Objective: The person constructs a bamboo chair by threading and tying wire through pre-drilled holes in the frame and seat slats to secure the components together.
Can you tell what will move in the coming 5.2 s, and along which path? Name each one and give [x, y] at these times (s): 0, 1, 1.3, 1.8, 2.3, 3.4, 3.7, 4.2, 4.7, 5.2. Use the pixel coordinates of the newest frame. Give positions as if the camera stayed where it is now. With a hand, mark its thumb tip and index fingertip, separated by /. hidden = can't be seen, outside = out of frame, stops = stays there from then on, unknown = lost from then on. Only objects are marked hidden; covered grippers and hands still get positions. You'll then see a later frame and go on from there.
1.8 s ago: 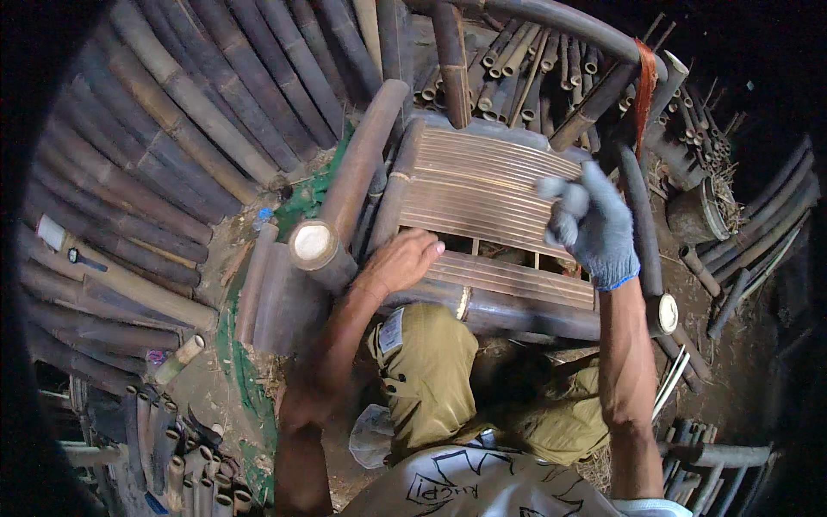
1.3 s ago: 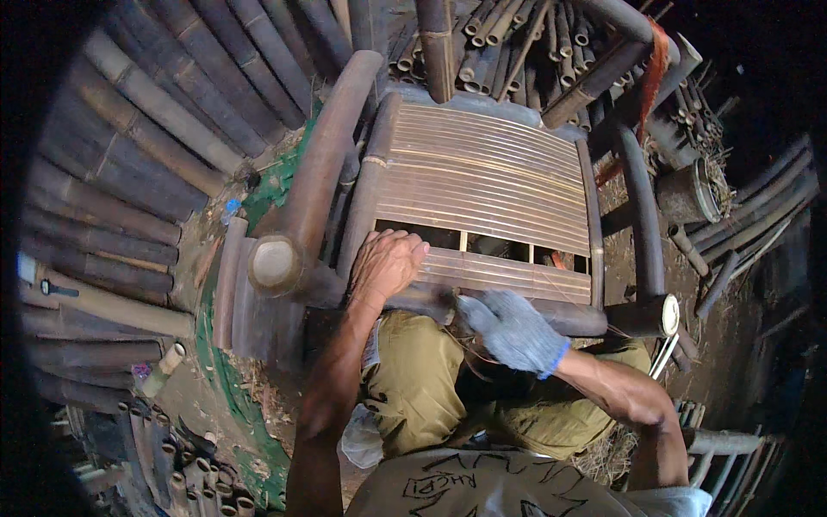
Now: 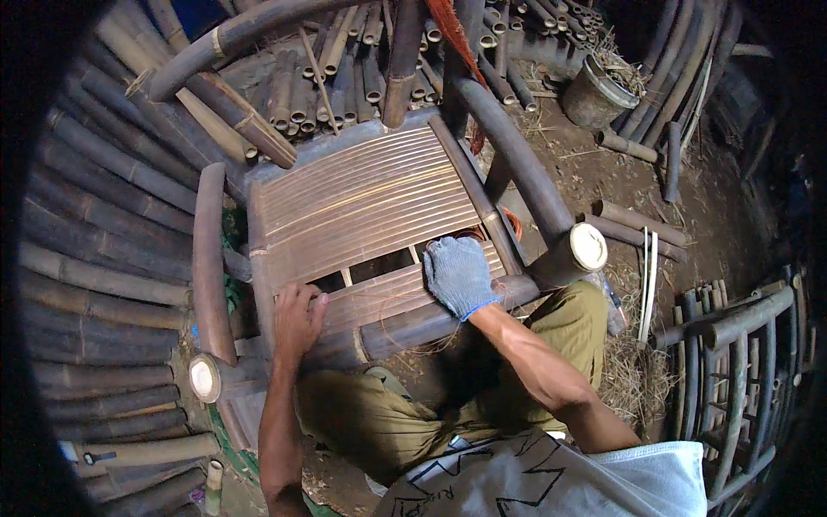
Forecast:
thin copper wire: [420, 346] [519, 176] [370, 277] [405, 307] [342, 289] [574, 381] [477, 391] [346, 261] [412, 328] [454, 368]
left hand: [324, 298]/[316, 299] [308, 258]/[310, 262] [331, 285]/[328, 289] [349, 282]/[350, 286] [330, 282]/[337, 288] [505, 392]/[489, 389] [574, 464]/[563, 457] [324, 287]/[323, 291] [340, 290]/[338, 301] [436, 279]/[444, 256]
right hand: [428, 254]/[437, 258] [588, 162]/[586, 157] [404, 259]/[412, 258] [348, 286]/[355, 291] [375, 285]/[373, 253] unknown

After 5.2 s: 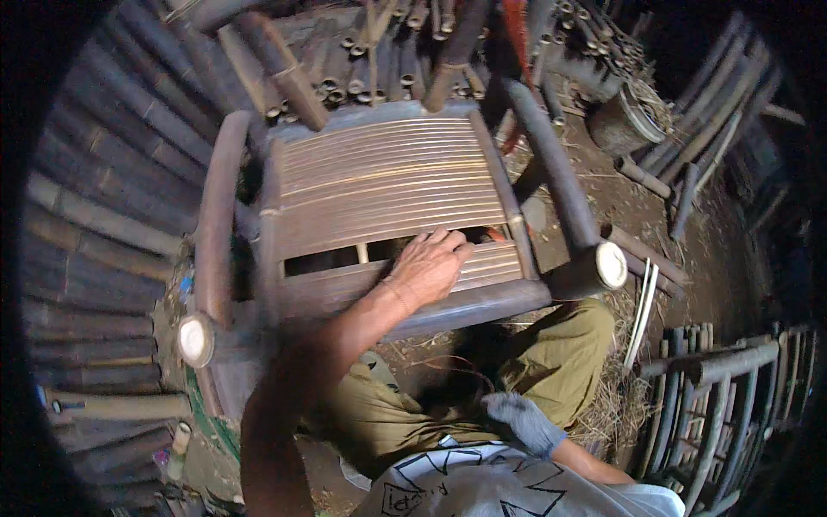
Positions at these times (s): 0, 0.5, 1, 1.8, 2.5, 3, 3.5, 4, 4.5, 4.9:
thin copper wire: [455, 363] [528, 328] [513, 328] [470, 219] [425, 255] [431, 243] [457, 263] [698, 329] [518, 335] [483, 261]
left hand: [454, 270]/[466, 249] [464, 275]/[467, 269] [484, 282]/[493, 270] [414, 233]/[406, 237] [416, 254]/[412, 253] [428, 240]/[424, 247] [421, 234]/[422, 240] [513, 304]/[513, 293] [559, 418]/[560, 410] [431, 250]/[422, 255]
right hand: [496, 405]/[488, 398] [558, 329]/[568, 288] [537, 314]/[536, 285] [527, 197]/[529, 200] [432, 247]/[436, 248] [478, 247]/[481, 229] [501, 284]/[495, 287] [754, 343]/[756, 332] [492, 251]/[490, 263] [519, 255]/[530, 253]

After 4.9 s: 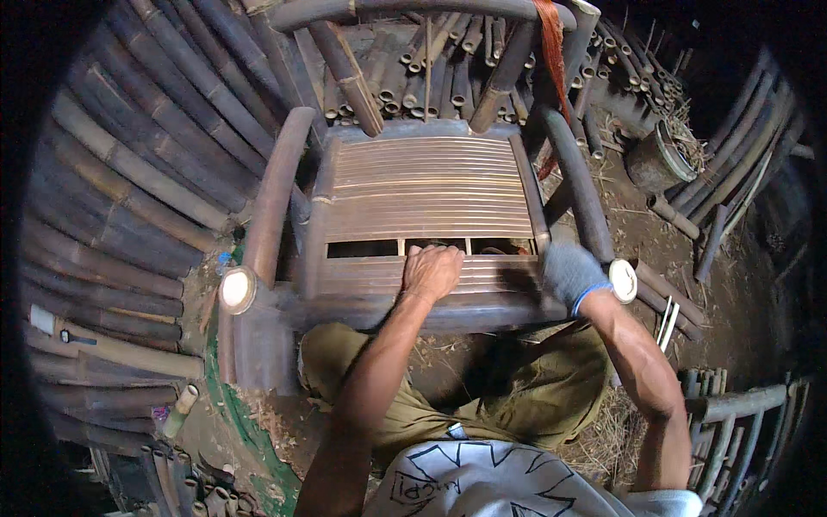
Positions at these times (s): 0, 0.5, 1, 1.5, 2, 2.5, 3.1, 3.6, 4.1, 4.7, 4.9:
thin copper wire: [507, 269] [500, 342] [481, 250] [480, 239] [470, 250] [584, 267] [456, 245] [472, 242] [464, 248] [468, 247] [492, 268]
left hand: [462, 255]/[452, 260] [464, 257]/[457, 259] [456, 260]/[440, 233] [470, 253]/[457, 253] [448, 252]/[437, 257] [518, 281]/[520, 245] [436, 252]/[431, 254] [467, 240]/[455, 239] [458, 239]/[459, 242] stops
right hand: [540, 266]/[551, 266] [528, 313]/[532, 327] [492, 248]/[499, 242] [491, 244]/[497, 252] [482, 245]/[489, 253] [634, 274]/[629, 272] [494, 243]/[496, 243] [472, 249]/[475, 249] [487, 255]/[489, 240] [476, 253]/[478, 251] [531, 272]/[526, 275]

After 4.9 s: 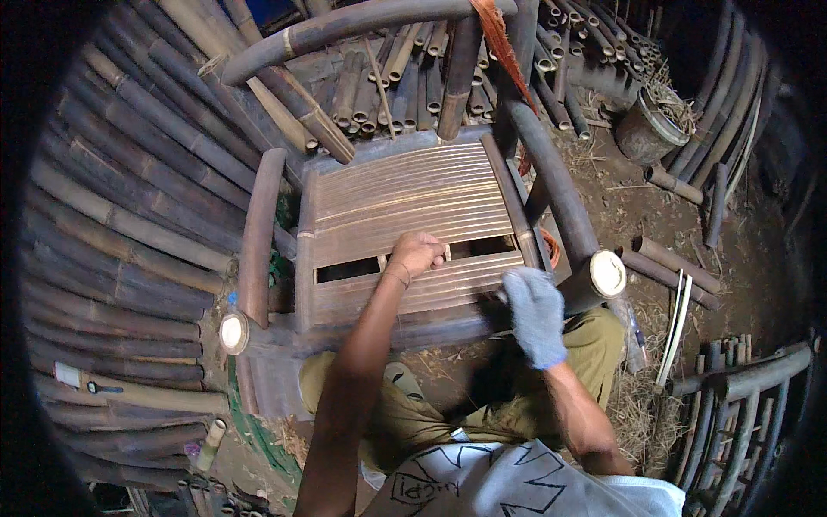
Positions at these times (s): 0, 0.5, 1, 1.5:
thin copper wire: [476, 277] [727, 317] [521, 329] [478, 315]
left hand: [443, 249]/[442, 250] [535, 310]/[530, 305] [559, 421]/[566, 400] [446, 260]/[439, 269]
right hand: [510, 278]/[507, 280] [784, 329]/[786, 315] [496, 244]/[501, 255] [485, 310]/[507, 317]

